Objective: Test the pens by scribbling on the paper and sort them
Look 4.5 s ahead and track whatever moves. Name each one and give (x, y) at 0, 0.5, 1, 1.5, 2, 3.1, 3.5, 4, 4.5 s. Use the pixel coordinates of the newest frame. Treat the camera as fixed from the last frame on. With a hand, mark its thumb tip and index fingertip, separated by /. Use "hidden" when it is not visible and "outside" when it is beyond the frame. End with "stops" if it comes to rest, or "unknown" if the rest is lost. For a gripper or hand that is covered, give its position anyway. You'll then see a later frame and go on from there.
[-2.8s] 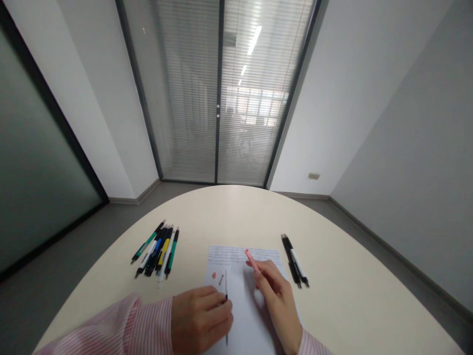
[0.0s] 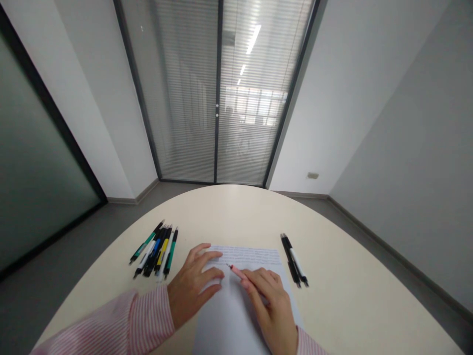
pink pen: (247, 280) (243, 282) (241, 284) (244, 280) (242, 282) (239, 289) (239, 284) stops
left hand: (218, 279)/(223, 280) (215, 265)/(214, 263) (219, 278)/(221, 277) (215, 274)/(218, 273) (219, 274)/(221, 271) (218, 277)/(223, 276) (219, 274)/(219, 276) (217, 270)/(218, 272) (214, 269)/(216, 270)
right hand: (243, 282)/(233, 265) (241, 284)/(229, 267) (239, 286)/(228, 273) (242, 281)/(232, 267) (241, 285)/(231, 273) (239, 289)/(237, 290) (242, 287)/(236, 284) (240, 288)/(241, 286) (245, 285)/(240, 293)

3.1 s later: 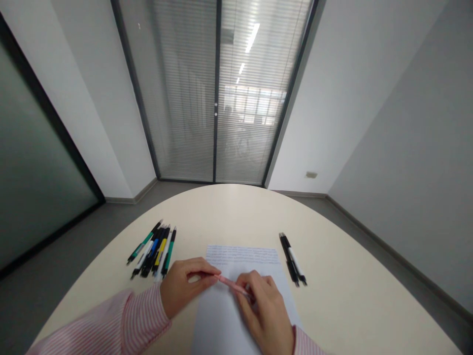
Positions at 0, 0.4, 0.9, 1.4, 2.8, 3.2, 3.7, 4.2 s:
pink pen: (237, 288) (237, 283) (235, 282) (235, 282) (259, 245) (256, 251) (253, 243) (252, 256)
pink pen tip cone: (217, 276) (218, 275) (215, 271) (213, 268) (244, 265) (241, 273) (229, 249) hidden
left hand: (216, 277)/(221, 276) (217, 274)/(217, 275) (215, 270)/(216, 271) (212, 269)/(214, 270) (217, 309)/(212, 308) (218, 332)/(212, 328) stops
right hand: (237, 289)/(235, 289) (240, 286)/(234, 284) (238, 287)/(239, 285) (243, 284)/(238, 292) (276, 220)/(271, 239) (273, 223)/(271, 246) (256, 225)/(240, 225) (226, 251)/(231, 256)

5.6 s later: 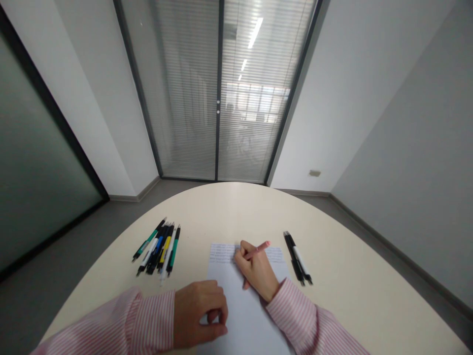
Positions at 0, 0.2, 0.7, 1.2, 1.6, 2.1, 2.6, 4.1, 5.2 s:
pink pen: (255, 251) (258, 250) (274, 232) (258, 244) (261, 249) (310, 238) (303, 257) (306, 259) (306, 259)
pink pen tip cone: hidden hidden hidden (250, 270) (253, 279) (282, 227) (291, 234) stops
left hand: (227, 331)/(221, 327) (227, 331)/(220, 327) (226, 329)/(220, 326) (225, 330)/(221, 326) (226, 330)/(220, 326) (225, 332)/(218, 329) (224, 333)/(218, 329) (225, 329)/(220, 328) (182, 243)/(184, 242)
right hand: (236, 252)/(244, 263) (237, 247)/(245, 259) (258, 225)/(253, 227) (274, 222)/(263, 234) (273, 222)/(264, 238) (332, 245)/(329, 243) (309, 264)/(308, 263) (233, 322)/(235, 328) (230, 316)/(236, 324)

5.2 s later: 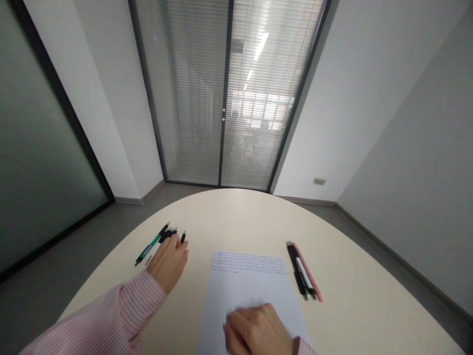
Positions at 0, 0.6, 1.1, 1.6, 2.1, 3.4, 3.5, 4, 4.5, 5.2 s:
green pen with black grip: (179, 248) (193, 260) (218, 280) (245, 274) (245, 277) (245, 281) (245, 280) (247, 279) (248, 277) (251, 277)
silver pen tip cone: (185, 232) (203, 240) (190, 257) (217, 272) (218, 275) (218, 278) (218, 278) (219, 276) stops
left hand: (185, 250)/(187, 249) (189, 263)/(199, 244) (217, 279)/(210, 267) (220, 273)/(214, 269) (222, 282)/(219, 274) (215, 280)/(219, 275) (215, 277)/(218, 281) (216, 280)/(219, 274) (214, 271)/(213, 278) (215, 273)/(207, 272)
right hand: (231, 328)/(236, 337) (232, 328)/(238, 337) (232, 319)/(232, 294) (260, 276)/(261, 275) (257, 276)/(254, 274) (257, 277)/(259, 281) (257, 278)/(259, 281) (258, 276)/(260, 280) (260, 277)/(262, 280) (262, 275)/(264, 279)

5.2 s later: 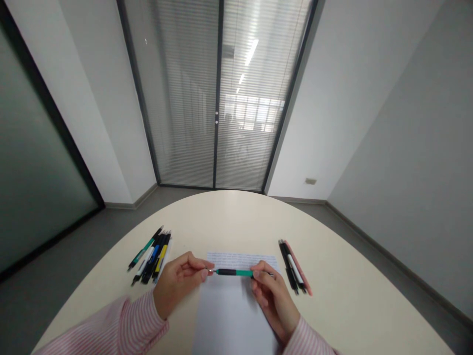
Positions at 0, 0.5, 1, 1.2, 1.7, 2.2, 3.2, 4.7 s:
green pen with black grip: (242, 273) (246, 269) (244, 273) (242, 274) (252, 290) (270, 284) (272, 280) (269, 273)
silver pen tip cone: (210, 271) (211, 281) hidden hidden hidden hidden (210, 280) (210, 280)
small metal spring: hidden (218, 264) (215, 270) (212, 276) (213, 283) (215, 290) (214, 284) (214, 284)
thin dark pen refill: hidden hidden hidden hidden (220, 297) (229, 289) (234, 283) (220, 303)
left hand: (208, 272)/(200, 271) (204, 284)/(215, 281) (206, 277)/(211, 259) (207, 278)/(211, 278) (214, 296)/(218, 298) (209, 290)/(211, 296) (219, 298)/(217, 285) (219, 336)/(222, 336)
right hand: (253, 271)/(255, 274) (257, 269)/(258, 271) (255, 270)/(257, 272) (253, 271)/(253, 271) (243, 283)/(234, 288) (251, 280)/(249, 282) (252, 276)/(250, 279) (258, 265)/(255, 263)

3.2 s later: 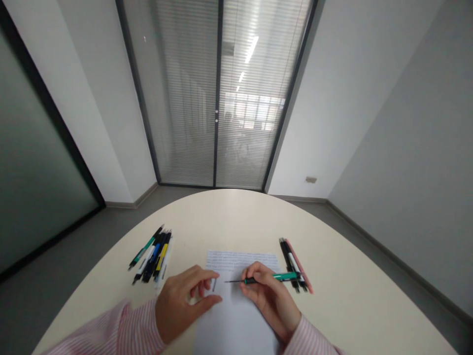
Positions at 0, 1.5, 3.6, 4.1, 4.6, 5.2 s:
green pen with black grip: (273, 278) (269, 272) (237, 299) (237, 299) (239, 294) (244, 275)
thin dark pen refill: (235, 281) (221, 301) stops
left hand: (220, 297)/(218, 283) (220, 334)/(223, 333) unknown
right hand: (253, 275)/(251, 278) (259, 263)/(256, 261) unknown

